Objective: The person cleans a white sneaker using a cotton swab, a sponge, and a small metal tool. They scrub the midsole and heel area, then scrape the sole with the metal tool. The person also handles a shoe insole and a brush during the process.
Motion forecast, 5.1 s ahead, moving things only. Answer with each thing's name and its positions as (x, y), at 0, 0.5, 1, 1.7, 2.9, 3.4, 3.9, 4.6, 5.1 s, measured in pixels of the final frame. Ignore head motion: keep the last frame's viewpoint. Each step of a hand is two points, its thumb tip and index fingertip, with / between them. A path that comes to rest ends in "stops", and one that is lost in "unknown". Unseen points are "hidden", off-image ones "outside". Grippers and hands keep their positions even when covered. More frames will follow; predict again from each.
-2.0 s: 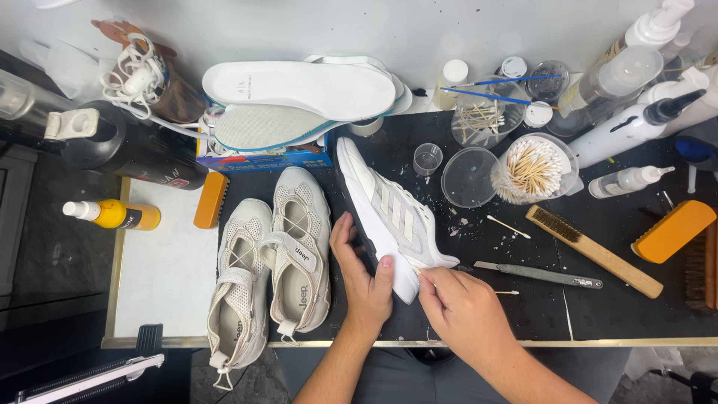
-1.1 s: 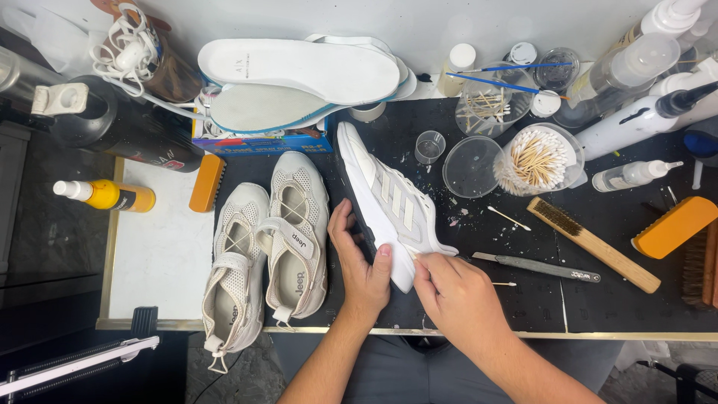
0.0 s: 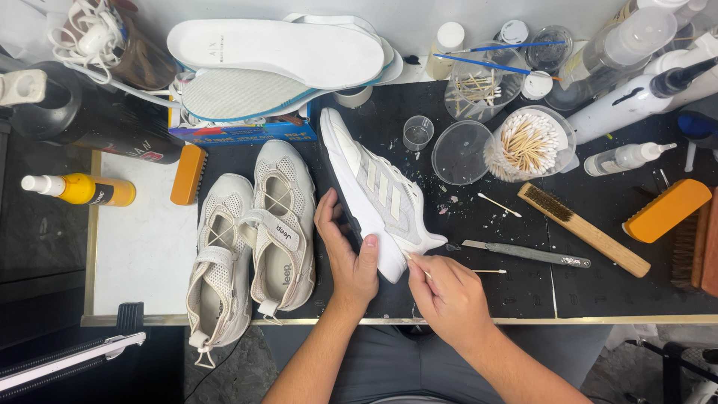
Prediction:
wooden cotton swab: (417, 265) (418, 266) (415, 263) (415, 254) hidden (434, 162) (418, 270) stops
right hand: (412, 267)/(414, 258) (414, 269)/(414, 258) (415, 269)/(415, 259) (420, 256)/(422, 251) (419, 129)/(410, 124) (448, 163)/(439, 159) (414, 271)/(418, 265) (409, 270)/(415, 263) (408, 270)/(414, 265)

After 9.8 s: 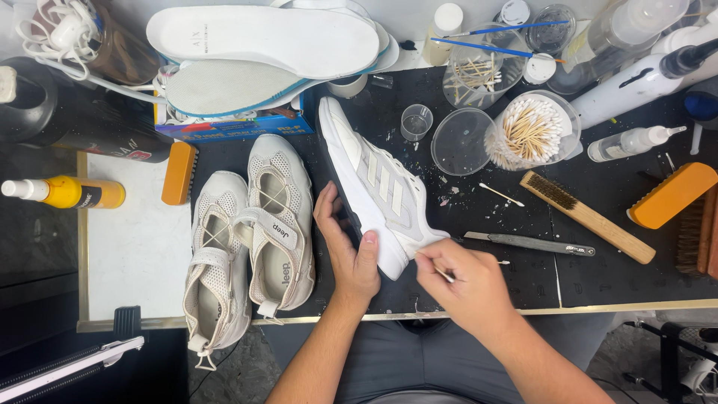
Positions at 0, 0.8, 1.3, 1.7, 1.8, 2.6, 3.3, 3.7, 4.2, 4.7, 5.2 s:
white striped sneaker: (375, 186) (380, 204) (384, 206) (378, 192) (382, 189) (393, 196) (385, 196) stops
wooden cotton swab: (434, 267) (490, 256) (483, 235) (487, 235) (480, 239) (497, 210) (486, 206) (481, 204) stops
left hand: (375, 231)/(331, 188) (373, 245)/(338, 200) (369, 244)/(335, 198) (374, 236)/(334, 198) (379, 235)/(340, 196) (399, 251)/(356, 199) (221, 184)/(225, 178) (215, 93)/(192, 53) (192, 104)/(192, 74) (197, 106)/(181, 95) (174, 86)/(167, 75)
right hand: (419, 262)/(425, 258) (471, 261)/(472, 243) (472, 238)/(473, 227) (488, 236)/(498, 222) (483, 242)/(497, 220) (498, 238)/(512, 230) (422, 236)/(425, 222) (424, 241)/(426, 229) (459, 241)/(461, 227) (452, 242)/(455, 228) (442, 243)/(443, 230)

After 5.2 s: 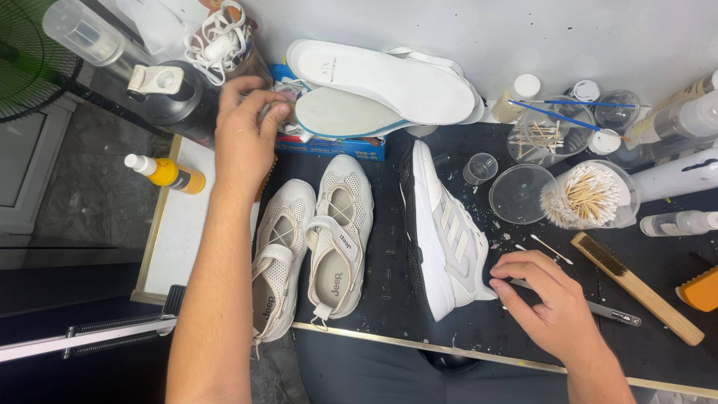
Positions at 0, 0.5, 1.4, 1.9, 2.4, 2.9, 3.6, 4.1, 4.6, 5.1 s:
small tan sponge block: hidden (288, 137) (481, 299) (467, 295) (466, 295) (467, 296) (468, 300) (465, 288) (468, 298) (464, 286)
left hand: (283, 107)/(279, 98) (289, 142)/(273, 126) (440, 267)/(436, 225) (432, 267)/(433, 227) stops
right hand: (496, 286)/(499, 273) (496, 284)/(499, 272) (485, 305)/(476, 282) (468, 300)/(459, 277) (468, 299)/(461, 278) (468, 298)/(461, 277) (469, 300)/(462, 279) (467, 294)/(463, 272) (466, 299)/(461, 277) (464, 290)/(462, 269)

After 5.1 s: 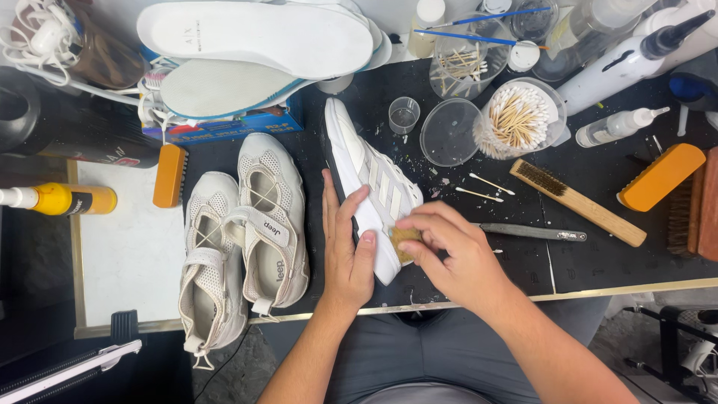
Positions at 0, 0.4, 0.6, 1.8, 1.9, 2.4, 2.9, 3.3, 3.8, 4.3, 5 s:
small tan sponge block: (406, 242) (421, 249) (411, 251) (408, 248) (410, 249) (413, 256) (423, 243) (409, 240) (411, 258) (415, 258) (485, 266)
left hand: (370, 230)/(363, 187) (369, 229)/(364, 188) (370, 228)/(365, 187) (370, 232)/(365, 189) (371, 231)/(365, 188) (370, 231)/(364, 188) (367, 231)/(360, 189) (369, 231)/(364, 188) (369, 232)/(364, 189) (368, 231)/(364, 189) (375, 227)/(322, 183)
right hand: (407, 247)/(401, 226) (420, 254)/(411, 234) (412, 253)/(403, 234) (408, 252)/(402, 233) (410, 254)/(404, 235) (409, 256)/(404, 237) (425, 249)/(420, 228) (412, 244)/(404, 222) (412, 257)/(399, 240) (414, 256)/(403, 239) (480, 271)/(481, 256)

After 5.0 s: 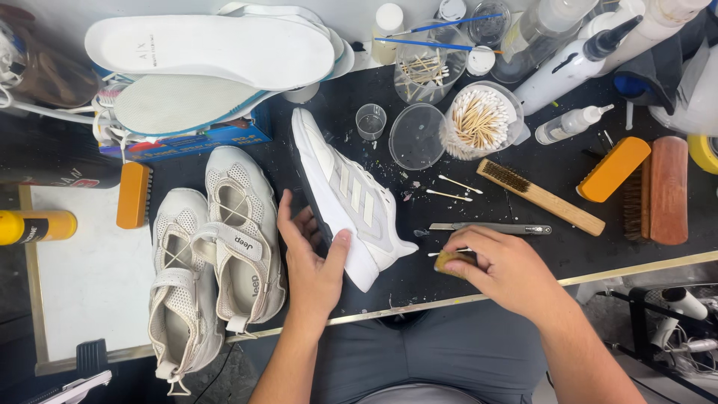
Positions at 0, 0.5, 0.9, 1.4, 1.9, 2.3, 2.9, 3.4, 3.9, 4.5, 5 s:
slim metal utility knife: (490, 228) (489, 229) (489, 226) (454, 237) (448, 236) (447, 236) (447, 236) (447, 238) (464, 242) (449, 241) (454, 244)
left hand: (344, 234)/(287, 193) (371, 245)/(305, 199) (371, 240)/(307, 195) (366, 238)/(303, 195) stops
right hand: (449, 268)/(450, 253) (464, 236)/(460, 218) (473, 236)/(472, 219) (436, 247)/(435, 227) (431, 245)/(429, 227) (432, 245)/(428, 227) (430, 247)/(428, 229) (429, 247)/(427, 230) (438, 248)/(439, 233) (430, 250)/(431, 235) (430, 251)/(431, 234)

